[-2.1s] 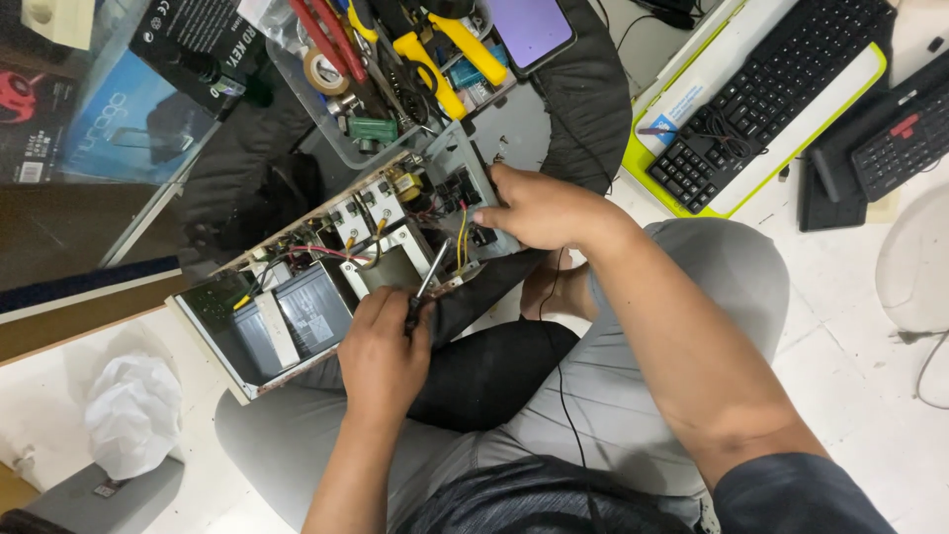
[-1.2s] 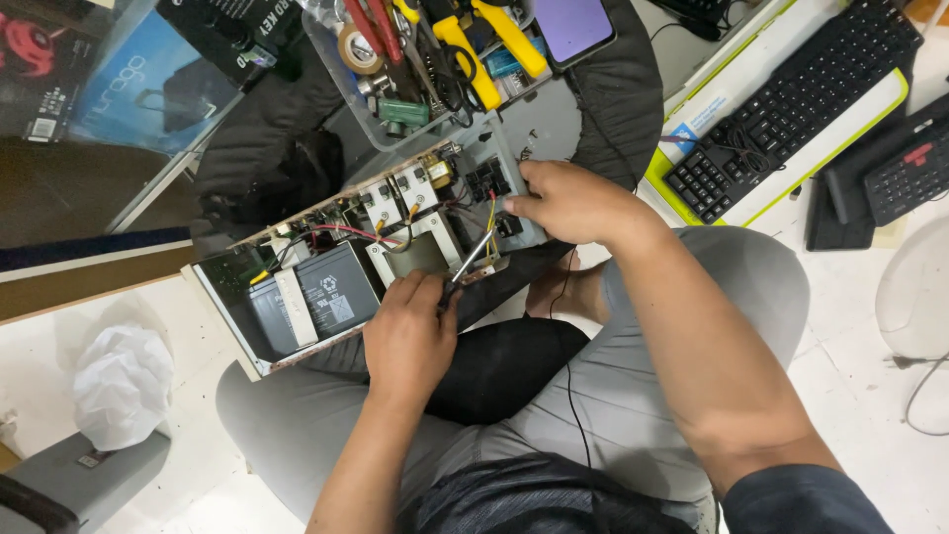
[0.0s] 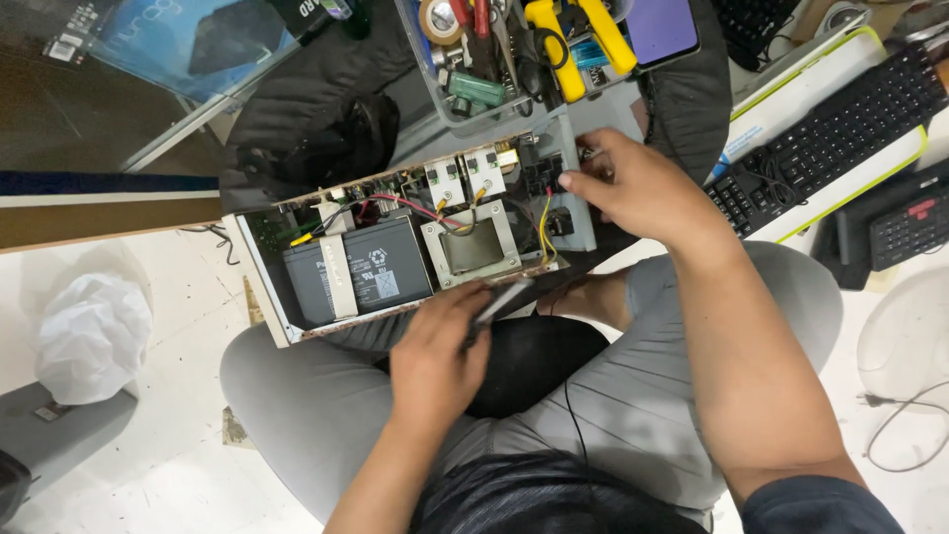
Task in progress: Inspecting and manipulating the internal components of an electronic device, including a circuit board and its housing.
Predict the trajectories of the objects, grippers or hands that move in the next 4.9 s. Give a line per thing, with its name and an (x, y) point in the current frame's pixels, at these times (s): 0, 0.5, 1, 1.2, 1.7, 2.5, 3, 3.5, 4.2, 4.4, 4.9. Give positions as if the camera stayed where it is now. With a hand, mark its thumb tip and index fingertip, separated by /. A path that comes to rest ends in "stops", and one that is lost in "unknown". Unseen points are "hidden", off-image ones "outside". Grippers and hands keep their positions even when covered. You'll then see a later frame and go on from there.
open UPS unit with green circuit board: (415, 234) (427, 235) (427, 243) (417, 242) (422, 236) (425, 228) (445, 239) (426, 211) (444, 208) (445, 205) (432, 196)
black-handled screwdriver: (491, 309) (196, 336) (175, 300) (200, 289) (221, 269) (224, 206) (199, 256) (172, 314) (177, 277) (180, 277) (168, 324)
left hand: (485, 318)/(488, 296) (219, 338)/(253, 323) (184, 302)/(219, 288) (208, 287)/(234, 274) (261, 273)/(259, 268) (267, 218)/(247, 204) (257, 274)/(228, 245) (231, 298)/(179, 281) (222, 270)/(181, 244) (221, 271)/(178, 244) (217, 306)/(174, 293)
right hand: (566, 176)/(585, 143) (580, 171)/(583, 144) (484, 153)/(480, 136) (485, 141)/(494, 145) (485, 138)/(492, 138) (530, 243)/(512, 272) (536, 273)/(524, 283) (527, 252)/(513, 263) (538, 232)/(537, 239) (540, 233)/(539, 243) (510, 242)/(505, 227)

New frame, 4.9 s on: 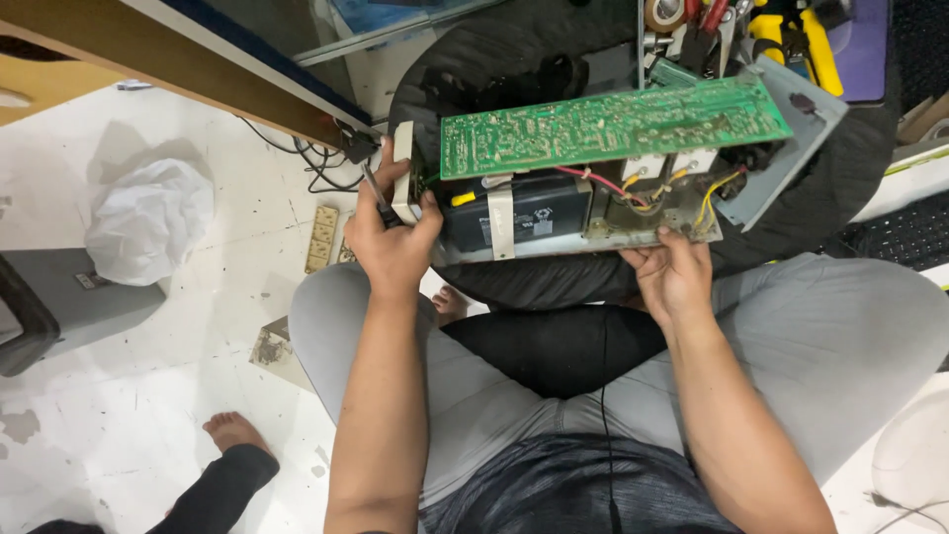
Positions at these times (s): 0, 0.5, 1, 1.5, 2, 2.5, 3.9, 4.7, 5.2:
open UPS unit with green circuit board: (601, 168) (593, 173) (603, 203) (604, 228) stops
black-handled screwdriver: (380, 197) (391, 203) (407, 257) (415, 295) (416, 346) (394, 346) (717, 349) (759, 204) (753, 245)
red-handled pliers: (704, 18) (704, 18) (704, 18) (704, 18) (704, 18) (704, 18) (704, 18) outside outside
left hand: (419, 197)/(404, 169) (425, 203)/(411, 176) (440, 252)/(420, 230) (458, 294)/(411, 262) (425, 320)/(435, 309) (402, 325)/(411, 310) (682, 403)/(680, 330) outside outside
right hand: (660, 230)/(659, 215) (657, 222)/(651, 220) (632, 272)/(625, 285) (623, 307)/(615, 310) (625, 229)/(630, 225) (614, 222)/(638, 218) (710, 371)/(713, 355) (757, 207)/(772, 201) (847, 168)/(837, 165)

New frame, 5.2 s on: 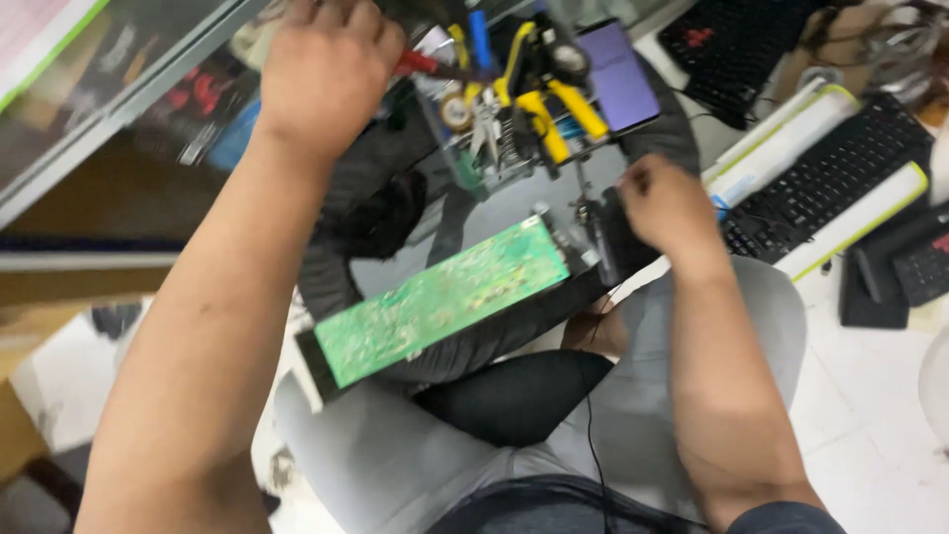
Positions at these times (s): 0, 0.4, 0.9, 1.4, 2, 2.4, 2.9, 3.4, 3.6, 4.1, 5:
red-handled pliers: (423, 64) (327, 404) (406, 429) (413, 422) (414, 449) (412, 442) (406, 422) (407, 419) (405, 417) (401, 420) (397, 427)
left hand: (373, 56)/(376, 57) (359, 462)/(351, 435) (438, 490)/(423, 462) (422, 464)/(429, 469) (384, 474)/(405, 523) (432, 504)/(441, 439) (427, 484)/(450, 420) (422, 485)/(448, 420) (423, 476)/(448, 427) (429, 476)/(445, 454) (414, 493)/(448, 448)
right hand: (629, 182)/(628, 179) (506, 295)/(501, 294) (433, 442)/(446, 433) (446, 455)/(447, 471) (451, 463)/(470, 484) (454, 467)/(475, 491) (408, 386)/(364, 304) (399, 374)/(363, 306) (399, 373)/(365, 305) (404, 362)/(375, 317) (395, 372)/(360, 315)

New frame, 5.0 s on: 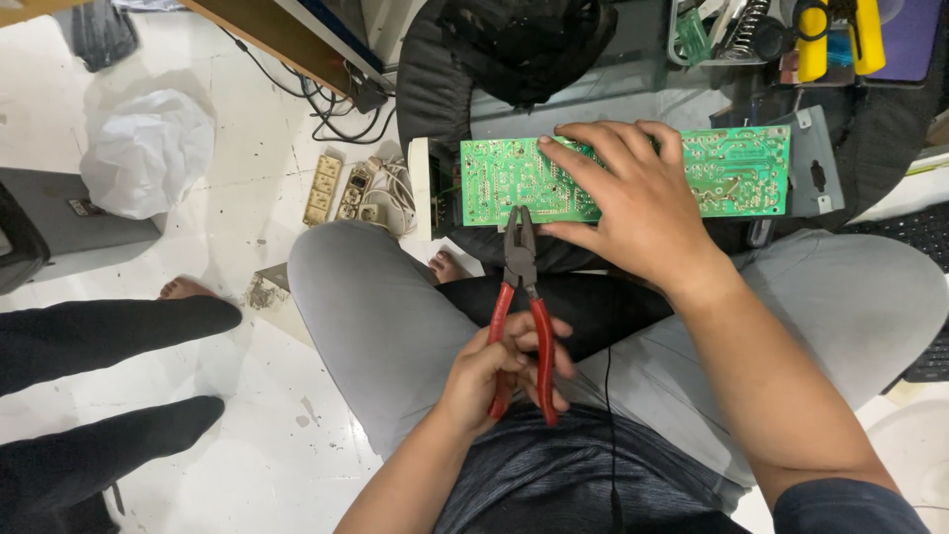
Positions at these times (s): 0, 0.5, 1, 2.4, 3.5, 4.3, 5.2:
red-handled pliers: (520, 294) (523, 295) (499, 315) (520, 290) (496, 238) (492, 238) (494, 247)
left hand: (521, 368)/(565, 336) (530, 357)/(558, 348) (503, 401)/(545, 366) (507, 384)/(539, 377) (471, 306)/(514, 264) (466, 303)/(522, 286) (473, 317)/(515, 308)
right hand: (543, 234)/(546, 148) (550, 230)/(548, 155) (547, 230)/(550, 164) (577, 263)/(566, 232) (542, 215)/(548, 131) (538, 232)/(544, 136) (545, 243)/(553, 129)

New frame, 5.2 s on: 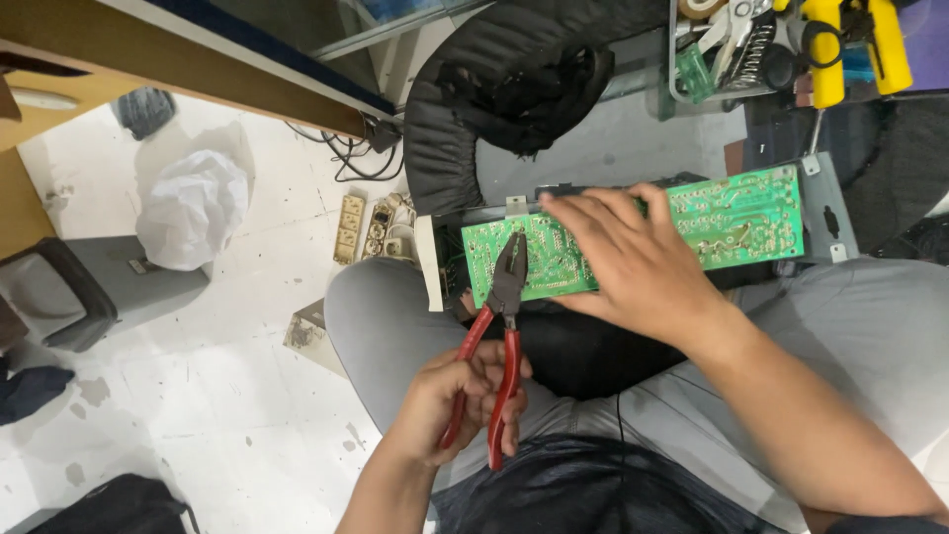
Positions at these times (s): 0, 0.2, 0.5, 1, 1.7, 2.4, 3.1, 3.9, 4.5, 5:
red-handled pliers: (500, 319) (496, 319) (496, 322) (498, 329) (423, 367) (567, 373) (639, 371) (648, 327) (645, 321) (647, 320)
left hand: (483, 393)/(525, 378) (482, 393)/(523, 377) (481, 394)/(524, 377) (482, 401)/(529, 381) (448, 425)/(456, 360) (559, 434)/(592, 408) (619, 442)/(637, 425) (649, 399)/(653, 333) (660, 383)/(669, 331) (665, 383)/(694, 380)
right hand: (552, 305)/(547, 202) (535, 307)/(527, 206) (544, 304)/(533, 217) (546, 305)/(534, 220) (526, 317)/(524, 210) (654, 322)/(684, 178) (669, 377)/(657, 364) (669, 333)/(681, 349) (668, 331)/(671, 340) (707, 318)/(718, 224)

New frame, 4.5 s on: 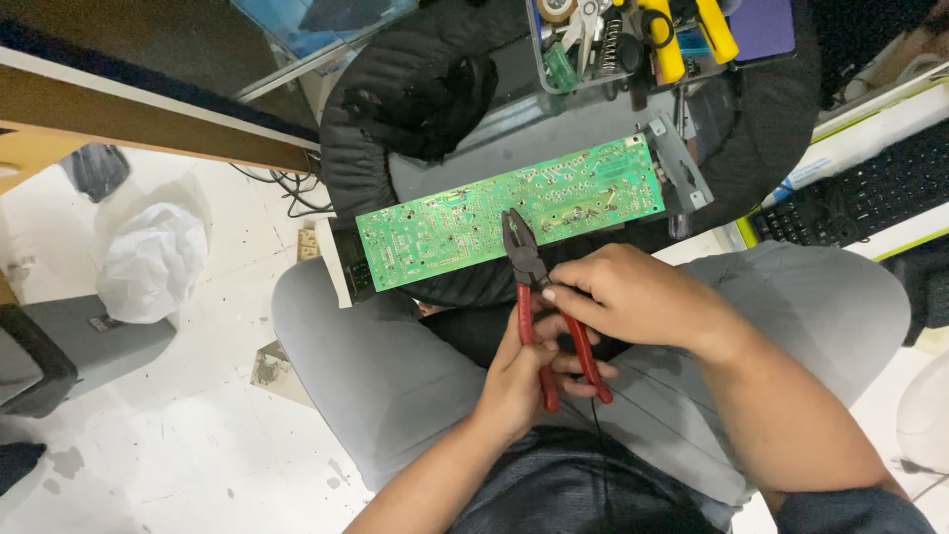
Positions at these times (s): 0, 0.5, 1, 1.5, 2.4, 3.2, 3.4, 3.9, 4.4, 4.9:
red-handled pliers: (537, 291) (537, 288) (539, 283) (536, 284) (533, 286) (520, 312) (467, 350) (440, 302) (451, 283) (353, 311)
left hand: (555, 345)/(568, 300) (560, 345)/(587, 338) (565, 340)/(594, 328) (561, 341)/(593, 328) (556, 346)/(588, 334) (522, 402)/(567, 307) (479, 420)/(504, 353) (433, 371)/(435, 283) (433, 343)/(449, 256) (392, 347)/(372, 309)
right hand: (552, 294)/(562, 304) (581, 276)/(572, 188) (557, 253)/(531, 172) (557, 250)/(528, 170) (596, 256)/(568, 151) (604, 250)/(586, 166) (605, 251)/(593, 173) (601, 249)/(578, 168) stops

